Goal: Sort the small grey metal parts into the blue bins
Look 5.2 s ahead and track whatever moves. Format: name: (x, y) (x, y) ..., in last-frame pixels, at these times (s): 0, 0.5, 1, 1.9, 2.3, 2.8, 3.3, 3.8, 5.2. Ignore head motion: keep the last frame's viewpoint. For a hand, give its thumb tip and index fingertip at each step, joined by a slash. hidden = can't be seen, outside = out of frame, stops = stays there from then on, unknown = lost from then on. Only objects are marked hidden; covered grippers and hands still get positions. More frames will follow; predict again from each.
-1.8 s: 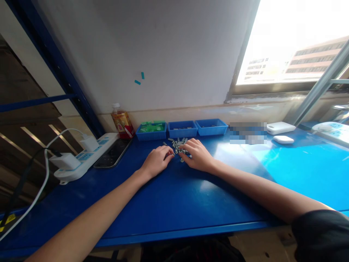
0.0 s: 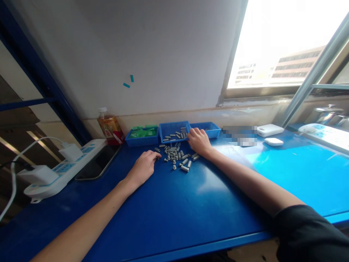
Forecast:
left hand: (156, 158)/(162, 157) (156, 158)/(163, 153) (164, 157)/(162, 148) (159, 169)/(165, 163) (160, 169)/(163, 170) (165, 161)/(163, 160) (167, 159)/(162, 157) (164, 159)/(163, 153) (164, 155)/(162, 148)
right hand: (191, 139)/(190, 139) (191, 140)/(191, 139) (175, 156)/(174, 151) (208, 140)/(209, 137) (207, 138)/(208, 136) (180, 149)/(180, 142) (168, 166)/(168, 163) (191, 131)/(193, 126) (167, 160)/(168, 159)

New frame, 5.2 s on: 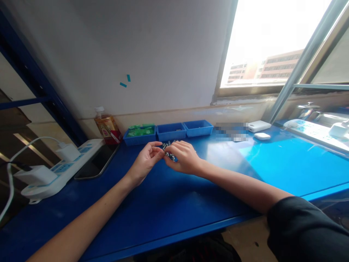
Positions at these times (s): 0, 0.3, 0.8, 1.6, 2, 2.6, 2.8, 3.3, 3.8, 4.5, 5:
small grey metal part: (165, 151) (173, 116) hidden hidden hidden hidden hidden hidden hidden hidden hidden
small grey metal part: hidden hidden hidden hidden hidden hidden hidden hidden hidden (172, 153) (192, 111)
left hand: (163, 150)/(161, 145) (163, 156)/(165, 153) (166, 157)/(162, 156) (164, 161)/(166, 160) (165, 161)/(168, 158) (170, 161)/(164, 149) (170, 161)/(166, 148) (169, 161)/(169, 160) (164, 161)/(169, 155) (165, 161)/(168, 161) (165, 158)/(166, 158)
right hand: (166, 155)/(167, 154) (176, 125)/(177, 118) (166, 162)/(166, 158) (171, 166)/(171, 165) (186, 130)/(184, 129) (170, 162)/(169, 161) (169, 160)/(171, 160) (195, 130)/(195, 126) (172, 161)/(171, 161) (174, 159)/(171, 157) (186, 120)/(185, 116)

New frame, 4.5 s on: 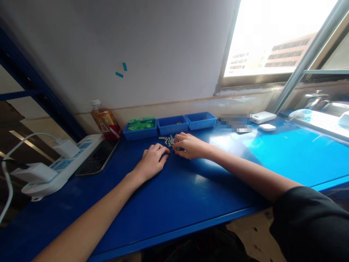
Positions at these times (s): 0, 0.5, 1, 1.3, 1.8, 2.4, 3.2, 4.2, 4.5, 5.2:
small grey metal part: (174, 147) (194, 101) hidden hidden hidden hidden hidden hidden hidden hidden
small grey metal part: hidden hidden hidden hidden (168, 146) (198, 93) hidden hidden hidden hidden
left hand: (168, 155)/(170, 154) (167, 152)/(168, 151) (147, 133)/(162, 144) (139, 132)/(167, 139) (161, 144)/(164, 149) (164, 150)/(166, 144) (160, 150)/(161, 148) (161, 150)/(162, 148) (153, 148)/(154, 145) (164, 144)/(163, 140)
right hand: (176, 153)/(173, 150) (189, 111)/(188, 107) (170, 141)/(170, 140) (191, 110)/(191, 106) (170, 147)/(170, 150) (198, 98)/(195, 96) (162, 151)/(165, 153) (172, 149)/(173, 142) (164, 159)/(163, 160) (182, 141)/(181, 136)

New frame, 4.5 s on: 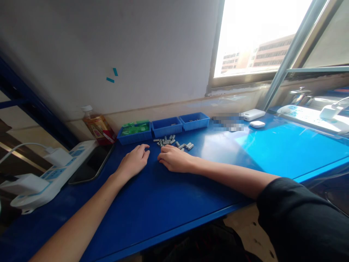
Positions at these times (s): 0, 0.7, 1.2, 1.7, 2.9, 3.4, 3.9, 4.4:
left hand: (149, 151)/(149, 148) (159, 147)/(158, 142) (170, 150)/(169, 146) (171, 158)/(172, 158) (164, 148)/(164, 149) (155, 144)/(156, 143) (155, 146)/(157, 142) (161, 145)/(163, 144)
right hand: (160, 161)/(159, 162) (176, 143)/(175, 138) (178, 129)/(176, 127) (177, 145)/(176, 141) (169, 152)/(167, 146) (166, 161)/(166, 162) (185, 112)/(183, 109) (164, 147)/(162, 144)

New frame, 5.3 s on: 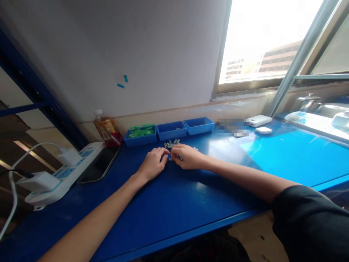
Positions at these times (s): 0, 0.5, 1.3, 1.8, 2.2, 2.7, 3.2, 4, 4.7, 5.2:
small grey metal part: hidden hidden (169, 151) (176, 103) hidden hidden hidden hidden hidden hidden
small grey metal part: hidden hidden hidden hidden hidden hidden (177, 151) (194, 111) hidden hidden
left hand: (167, 156)/(169, 156) (165, 155)/(169, 152) (165, 155)/(167, 155) (166, 154)/(166, 153) (165, 150)/(157, 140) (175, 164)/(175, 160) (176, 165)/(177, 165) (175, 160)/(178, 150) (185, 189)/(188, 190) unknown
right hand: (174, 159)/(172, 159) (175, 153)/(170, 151) (171, 156)/(170, 155) (179, 112)/(176, 110) (168, 154)/(163, 150) (192, 124)/(194, 116) (179, 154)/(176, 154) (196, 118)/(195, 115) (174, 146)/(173, 147) (188, 150)/(187, 150)

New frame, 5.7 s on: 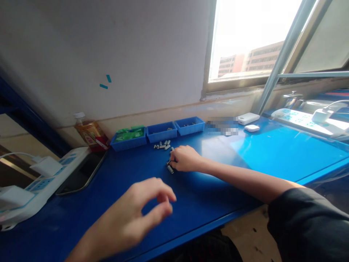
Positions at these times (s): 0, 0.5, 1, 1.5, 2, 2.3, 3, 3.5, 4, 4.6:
small grey metal part: hidden hidden (163, 165) (172, 133) hidden hidden hidden hidden hidden hidden
small grey metal part: hidden hidden hidden hidden (171, 155) (167, 133) hidden hidden hidden hidden
small grey metal part: hidden (179, 167) (179, 167) (179, 167) (179, 167) (179, 167) (177, 165) (172, 94) hidden hidden
small grey metal part: hidden (173, 169) (173, 169) (173, 169) (173, 169) (173, 169) (163, 148) hidden hidden hidden
right hand: (173, 164)/(175, 165) (185, 121)/(186, 116) (166, 167)/(164, 163) (175, 135)/(173, 134) (178, 158)/(173, 159) (172, 136)/(166, 136) (179, 167)/(175, 164) (173, 110)/(170, 107) (177, 156)/(172, 156) (164, 141)/(166, 138)

